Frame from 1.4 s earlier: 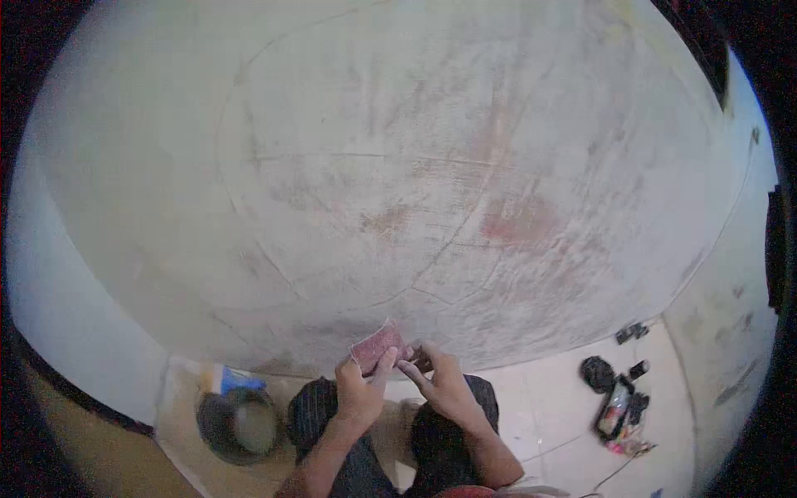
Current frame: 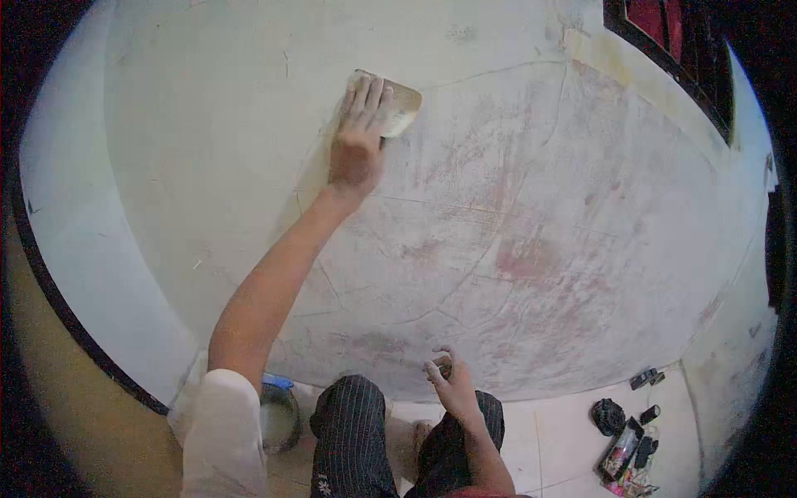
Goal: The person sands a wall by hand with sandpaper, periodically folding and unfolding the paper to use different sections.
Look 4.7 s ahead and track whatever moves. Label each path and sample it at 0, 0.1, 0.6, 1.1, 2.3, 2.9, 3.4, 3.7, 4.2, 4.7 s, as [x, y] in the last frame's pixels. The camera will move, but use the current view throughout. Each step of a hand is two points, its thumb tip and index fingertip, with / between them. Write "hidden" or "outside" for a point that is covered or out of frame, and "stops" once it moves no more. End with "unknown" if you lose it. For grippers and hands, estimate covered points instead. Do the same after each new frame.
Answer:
folded sheet of sandpaper: [386, 103] [387, 104] [404, 106] [417, 86] [423, 57] [432, 14] [443, 12] [425, 79] [499, 31] [375, 114]
left hand: [376, 121]/[388, 85] [385, 122]/[394, 81] [407, 126]/[416, 85] [413, 109]/[426, 71] [410, 84]/[424, 43] [420, 42]/[438, 7] [445, 29]/outside [418, 104]/[434, 63] [471, 62]/[491, 39] [356, 123]/[397, 101]
right hand: [428, 361]/[436, 350] [429, 361]/[437, 349] [436, 366]/[444, 352] [424, 367]/[433, 352] [419, 370]/[430, 347] [411, 372]/[421, 348] [413, 371]/[423, 348] [422, 373]/[432, 352] [420, 372]/[430, 350] [436, 380]/[445, 357]

